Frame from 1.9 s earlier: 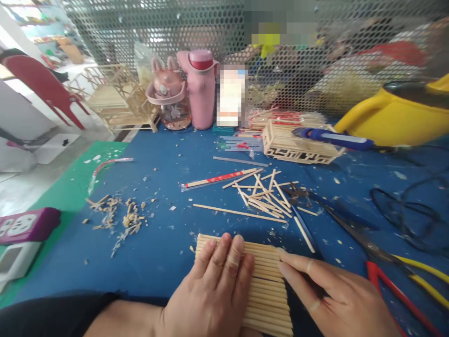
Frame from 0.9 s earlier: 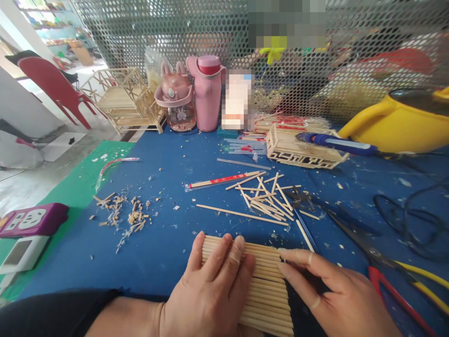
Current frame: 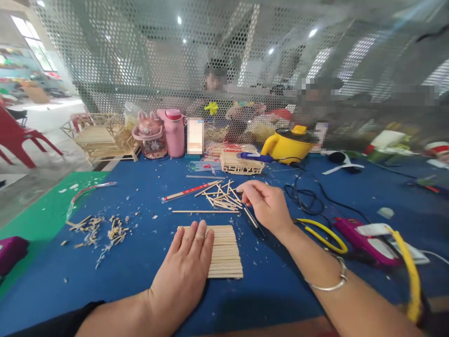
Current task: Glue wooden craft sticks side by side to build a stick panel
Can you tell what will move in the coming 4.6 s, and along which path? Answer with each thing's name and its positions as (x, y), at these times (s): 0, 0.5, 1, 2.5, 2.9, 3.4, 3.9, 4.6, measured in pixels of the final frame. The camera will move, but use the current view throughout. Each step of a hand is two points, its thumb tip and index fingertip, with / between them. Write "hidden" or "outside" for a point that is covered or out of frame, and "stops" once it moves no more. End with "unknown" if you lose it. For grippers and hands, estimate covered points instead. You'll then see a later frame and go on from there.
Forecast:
wooden stick panel: (216, 251) (221, 255) (225, 234) (225, 228) (219, 258) (219, 258) (218, 245) (206, 221)
long wooden stick: (205, 212) (205, 212) (205, 212) (205, 212) (199, 211) (205, 210) (221, 185) (214, 207)
left hand: (196, 253)/(212, 231) (205, 244)/(224, 235) (188, 221)/(194, 198) (210, 280)/(203, 287) (178, 211)/(182, 203) (181, 207)/(182, 212) (197, 227)/(196, 221) (183, 211)/(183, 211)
right hand: (243, 189)/(239, 198) (237, 211)/(227, 242) (232, 217)/(221, 231) (240, 216)/(227, 219) (225, 226)/(219, 224) (231, 213)/(222, 209) (238, 207)/(241, 220) (254, 203)/(245, 203)

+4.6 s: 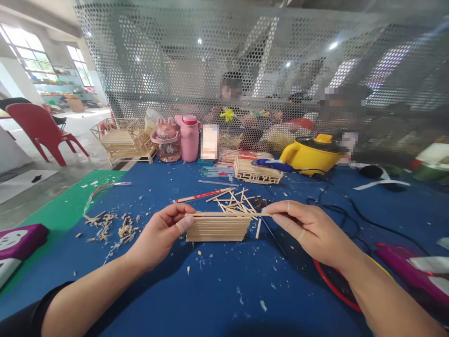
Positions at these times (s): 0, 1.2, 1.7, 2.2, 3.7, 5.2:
wooden stick panel: (218, 228) (215, 229) (217, 249) (216, 247) (234, 272) (234, 272)
long wooden stick: (226, 214) (221, 214) (220, 218) (221, 217) (208, 235) (244, 215)
blue-handled cutters: (264, 204) (264, 204) (264, 204) (264, 204) (264, 204) (258, 177)
left hand: (195, 215)/(194, 215) (192, 213)/(197, 213) (188, 213)/(194, 212) (179, 210)/(191, 213) (239, 237)/(233, 245) (246, 214)/(248, 234)
right hand: (273, 214)/(262, 212) (257, 216)/(255, 217) (259, 220)/(252, 222) (256, 220)/(251, 222) (246, 230)/(239, 232) (279, 201)/(274, 204)

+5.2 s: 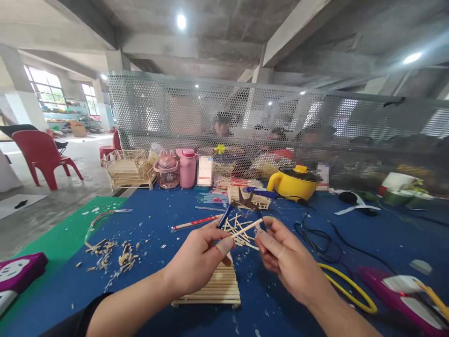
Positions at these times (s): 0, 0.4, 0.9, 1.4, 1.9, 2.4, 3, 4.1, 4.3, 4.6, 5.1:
wooden stick panel: (213, 284) (213, 284) (213, 284) (213, 284) (213, 284) (213, 284) (213, 284) (213, 284) (213, 284) (201, 252) (202, 255)
long wooden stick: (232, 237) (235, 248) (226, 225) (231, 235) (234, 242) (210, 230) (218, 245) (203, 243) stops
blue-handled cutters: (243, 205) (270, 252) (260, 232) (247, 250) (248, 254) (250, 245) (249, 240) stops
left hand: (233, 236)/(235, 254) (244, 251)/(256, 268) (228, 224)/(230, 246) (232, 236)/(234, 257) (232, 245)/(232, 261) (209, 231)/(222, 227) (217, 242)/(227, 233) (178, 236)/(182, 244) (182, 233)/(185, 245) (189, 230)/(190, 245) (191, 236)/(189, 249)
right hand: (258, 225)/(256, 228) (255, 312)/(224, 246) (263, 253)/(248, 229) (253, 265)/(234, 244) (251, 272)/(239, 268) (244, 253)/(251, 238) (247, 236)/(240, 233) (224, 240)/(219, 243) (221, 242)/(216, 245) (224, 242)/(213, 245) (225, 244)/(214, 245)

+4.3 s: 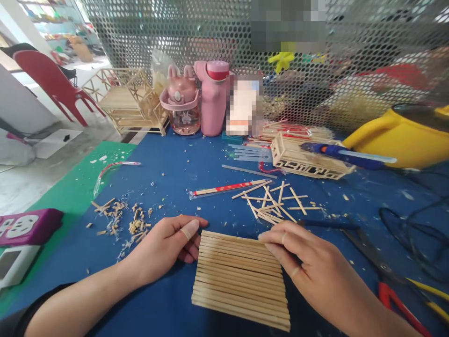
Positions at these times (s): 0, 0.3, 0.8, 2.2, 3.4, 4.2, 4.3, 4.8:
wooden stick panel: (240, 279) (240, 280) (239, 281) (246, 290) (242, 294) (246, 293) (248, 293) (245, 294)
long wooden stick: (234, 237) (238, 238) (239, 240) (243, 247) (243, 247) (243, 245) (262, 220) (242, 242)
left hand: (206, 220)/(210, 226) (217, 223)/(216, 228) (219, 229)/(214, 233) (215, 236)/(213, 242) (216, 242)/(214, 245) (212, 236)/(211, 244) (207, 231)/(210, 242) (218, 245)/(212, 244)
right hand: (269, 242)/(259, 244) (272, 243)/(254, 241) (276, 246)/(256, 243) (278, 268)/(268, 245) (286, 264)/(272, 240) (286, 263)/(271, 247) (285, 262)/(272, 248) (284, 260)/(269, 254)

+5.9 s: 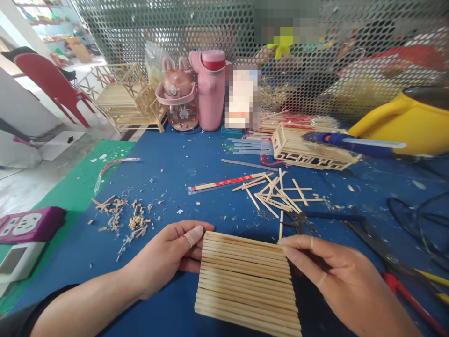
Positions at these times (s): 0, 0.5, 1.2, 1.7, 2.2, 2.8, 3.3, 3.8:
wooden stick panel: (246, 283) (248, 286) (254, 289) (247, 291) (252, 298) stops
long wooden stick: (245, 240) (245, 242) (247, 247) (241, 250) (247, 250) stops
left hand: (210, 224)/(214, 230) (215, 228)/(214, 235) (225, 238)/(213, 242) (214, 242)/(208, 245) (211, 266)/(231, 248) (243, 289)/(240, 246) (231, 298)/(240, 251) (234, 296)/(242, 251)
right hand: (284, 244)/(277, 249) (288, 247)/(277, 251) (303, 269)/(277, 248) (286, 276)/(272, 251) (284, 277)/(269, 248) (281, 273)/(271, 251) (282, 290)/(267, 254) (270, 309)/(248, 261)

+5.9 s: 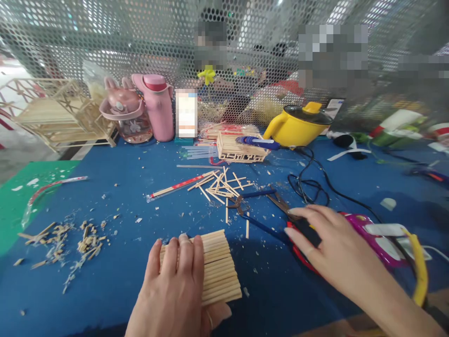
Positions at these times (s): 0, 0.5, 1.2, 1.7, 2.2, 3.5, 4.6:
wooden stick panel: (209, 271) (209, 269) (217, 269) (220, 265) (220, 260) (202, 257) (202, 257)
long wooden stick: (205, 236) (204, 235) (204, 236) (197, 238) (206, 228) (208, 186) (196, 233)
blue-handled cutters: (243, 205) (245, 205) (246, 262) (244, 261) (247, 250) (240, 198) (229, 219)
left hand: (225, 299)/(200, 239) (224, 300)/(199, 238) (224, 301)/(200, 237) (224, 300)/(198, 235) (222, 274)/(204, 226) (208, 187)/(219, 193) (203, 237)/(202, 252)
right hand: (286, 226)/(289, 212) (257, 224)/(250, 192) (249, 272)/(232, 266) (240, 280)/(246, 251) (245, 276)/(242, 243) (248, 216)/(229, 178) (245, 240)/(223, 200)

